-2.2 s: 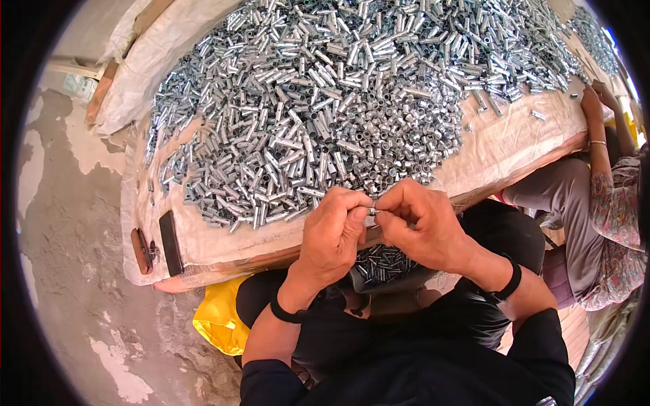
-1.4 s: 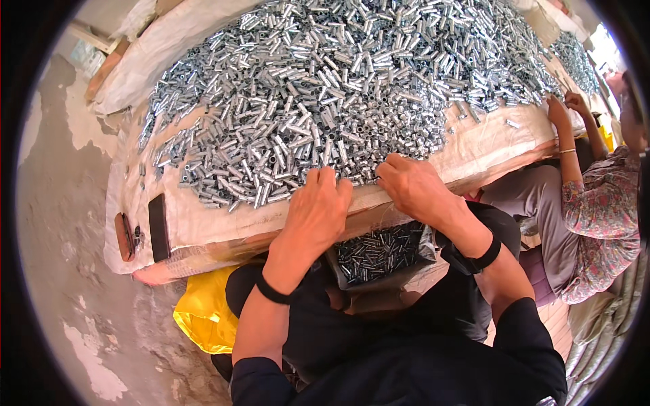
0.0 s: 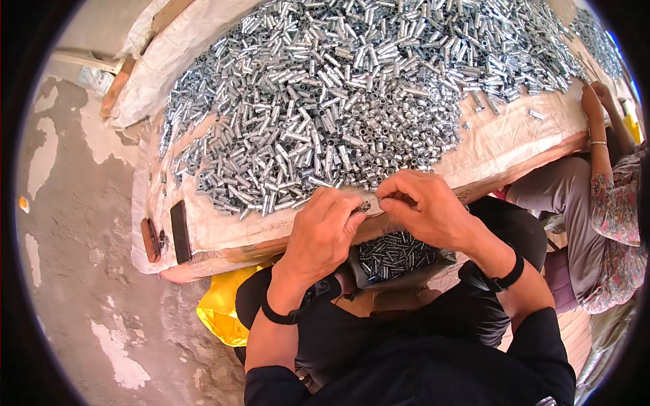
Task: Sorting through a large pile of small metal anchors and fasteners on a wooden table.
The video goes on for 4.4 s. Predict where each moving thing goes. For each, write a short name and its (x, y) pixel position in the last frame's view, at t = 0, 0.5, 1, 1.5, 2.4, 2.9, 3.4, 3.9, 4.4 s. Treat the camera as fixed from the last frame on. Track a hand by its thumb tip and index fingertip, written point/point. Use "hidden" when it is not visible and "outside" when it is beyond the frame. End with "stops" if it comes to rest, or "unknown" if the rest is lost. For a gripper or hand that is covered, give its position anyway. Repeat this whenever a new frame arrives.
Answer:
silver metal anchor tube: (362, 207) (366, 211) (367, 235) hidden hidden hidden hidden hidden hidden
small metal collar: hidden (375, 209) (373, 238) hidden hidden hidden hidden hidden hidden
left hand: (361, 215)/(359, 203) (362, 216)/(363, 205) (381, 245)/(370, 226) (388, 260)/(381, 239) (326, 213)/(325, 191) (344, 205)/(342, 180) (340, 196)/(344, 177) (349, 197)/(343, 185) (351, 194)/(348, 185)
right hand: (387, 204)/(386, 197) (385, 213)/(383, 204) (381, 239)/(387, 234) outside/(376, 361) (366, 254)/(373, 242) (422, 175)/(432, 168) (424, 193)/(418, 181) stops

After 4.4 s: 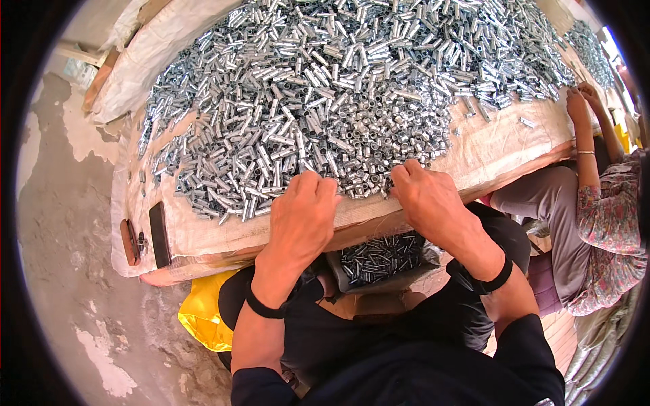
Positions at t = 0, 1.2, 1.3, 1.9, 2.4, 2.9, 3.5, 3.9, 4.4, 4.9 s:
silver metal anchor tube: hidden (331, 200) (332, 200) (338, 206) (343, 207) (352, 210) (363, 250) hidden hidden hidden
small metal collar: hidden hidden hidden (368, 207) (363, 207) (360, 211) (367, 252) hidden hidden hidden
left hand: (334, 200)/(331, 191) (336, 201)/(334, 185) (336, 200)/(334, 185) (336, 199)/(331, 198) (339, 202)/(342, 201) (344, 206)/(347, 201) (370, 256)/(359, 242) (341, 222)/(321, 213) (336, 217)/(324, 207) (334, 221)/(334, 206)
right hand: (407, 196)/(403, 184) (399, 203)/(390, 189) (398, 203)/(389, 189) (370, 214)/(372, 205) (366, 216)/(365, 209) (366, 219)/(364, 213) (392, 192)/(395, 193) (379, 206)/(394, 199) (384, 201)/(392, 193) (375, 200)/(374, 188)

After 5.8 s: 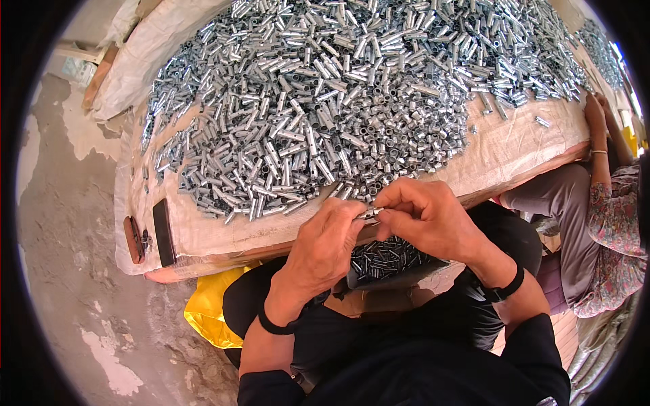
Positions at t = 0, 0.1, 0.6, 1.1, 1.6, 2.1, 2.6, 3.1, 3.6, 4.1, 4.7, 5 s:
silver metal anchor tube: (366, 215) (367, 214) (375, 248) hidden hidden hidden hidden hidden hidden hidden hidden hidden
small metal collar: (378, 211) (378, 212) (381, 249) hidden hidden hidden hidden hidden hidden hidden hidden hidden
silver metal anchor tube: hidden hidden (344, 197) (344, 197) (338, 202) (354, 206) (354, 203) (352, 205) (364, 209) (361, 229) hidden hidden
small metal collar: hidden hidden hidden hidden hidden (385, 199) (378, 203) (373, 206) (372, 210) (370, 233) hidden hidden
left hand: (360, 221)/(363, 208) (360, 223)/(366, 208) (382, 250)/(371, 241) (352, 213)/(331, 203) (341, 208)/(326, 205) (353, 214)/(342, 207) (360, 215)/(358, 194) (350, 199)/(346, 197) (355, 204)/(358, 203) (384, 239)/(365, 222) (362, 233)/(351, 215) (336, 203)/(322, 202)
right hand: (385, 217)/(382, 211) (383, 218)/(384, 213) (389, 215)/(393, 220) (402, 206)/(396, 193) (401, 191)/(401, 185) (385, 204)/(393, 195) (381, 210)/(382, 203) (376, 217)/(375, 212) (376, 216)/(377, 211) (380, 225)/(385, 224) (392, 200)/(392, 193) (394, 205)/(389, 194)

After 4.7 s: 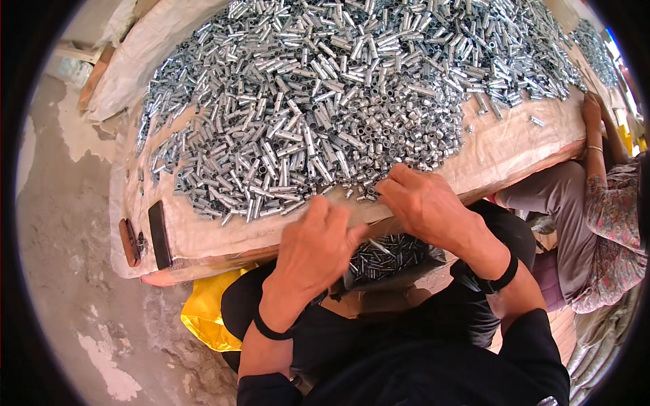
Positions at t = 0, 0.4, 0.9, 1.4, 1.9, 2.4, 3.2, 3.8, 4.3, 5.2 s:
silver metal anchor tube: hidden hidden (342, 203) (352, 205) (360, 205) (364, 210) hidden hidden hidden hidden
small metal collar: hidden hidden hidden (373, 192) (370, 203) (371, 210) hidden hidden hidden hidden
left hand: (359, 233)/(348, 216) (332, 204)/(318, 203) (335, 214)/(329, 207) (344, 216)/(345, 200) (356, 215)/(357, 197) (372, 218)/(367, 201) (354, 233)/(342, 215) (354, 204)/(342, 194) (342, 200)/(339, 191) (349, 197)/(334, 185)
right hand: (388, 200)/(388, 194) (390, 205)/(385, 194) (381, 201)/(384, 194) (376, 198)/(381, 191) (378, 206)/(376, 201) (380, 207)/(382, 209) (357, 190)/(352, 173) (396, 185)/(399, 184) (384, 203)/(382, 193) (372, 208)/(376, 203)

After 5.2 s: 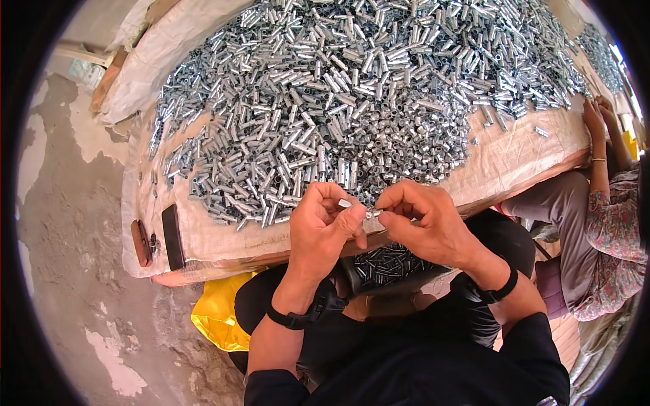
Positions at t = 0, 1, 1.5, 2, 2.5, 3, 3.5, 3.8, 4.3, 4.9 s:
silver metal anchor tube: (348, 205) (366, 223) (392, 261) hidden hidden hidden hidden hidden hidden hidden
small metal collar: (377, 213) (377, 227) (396, 264) hidden hidden hidden hidden hidden hidden hidden
silver metal anchor tube: hidden hidden hidden hidden (354, 192) (368, 208) (367, 209) (369, 210) (366, 224) (368, 218)
small metal collar: hidden hidden hidden hidden hidden (384, 205) (381, 206) (378, 209) (374, 226) (378, 218)
left hand: (361, 207)/(347, 195) (387, 235)/(373, 220) (395, 269)/(390, 250) (356, 190)/(347, 175) (350, 202)/(349, 188) (360, 217)/(363, 202) (359, 219)/(361, 201) (361, 220)/(366, 203) (378, 234)/(373, 213) (375, 224)/(373, 208)
right hand: (382, 218)/(386, 212) (384, 231)/(388, 220) (405, 194)/(411, 191) (402, 213)/(397, 200) (396, 210)/(393, 202) (386, 209)/(388, 201) (386, 210)/(388, 205) (386, 212)/(390, 211) (381, 230)/(384, 226) (386, 223)/(387, 218)

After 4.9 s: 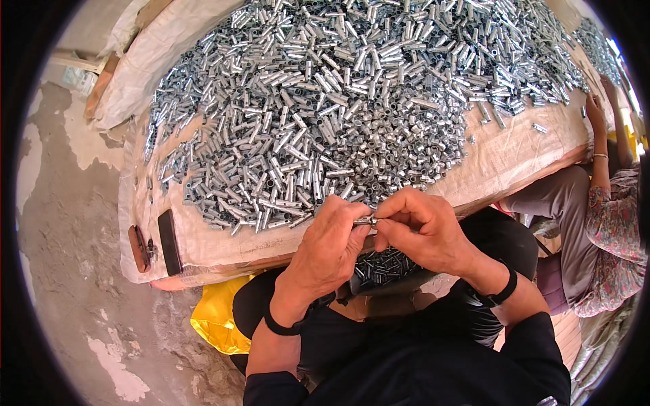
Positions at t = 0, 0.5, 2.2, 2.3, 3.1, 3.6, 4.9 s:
silver metal anchor tube: (362, 221) (371, 242) hidden hidden hidden hidden hidden
small metal collar: (373, 221) (379, 245) hidden hidden hidden hidden hidden
silver metal anchor tube: hidden hidden (363, 212) (364, 212) (359, 229) hidden hidden
small metal collar: hidden hidden (374, 211) (374, 212) (367, 231) hidden hidden
left hand: (369, 227)/(367, 211) (381, 251)/(372, 234) (354, 206)/(359, 206) (355, 207)/(360, 207) (376, 236)/(366, 223) (379, 266)/(376, 251) (360, 224)/(358, 213)
right hand: (380, 226)/(382, 221) (384, 241)/(387, 239) (378, 218)/(383, 211) (378, 218)/(383, 211) (379, 230)/(382, 227) (377, 209)/(373, 199) (383, 208)/(380, 201)

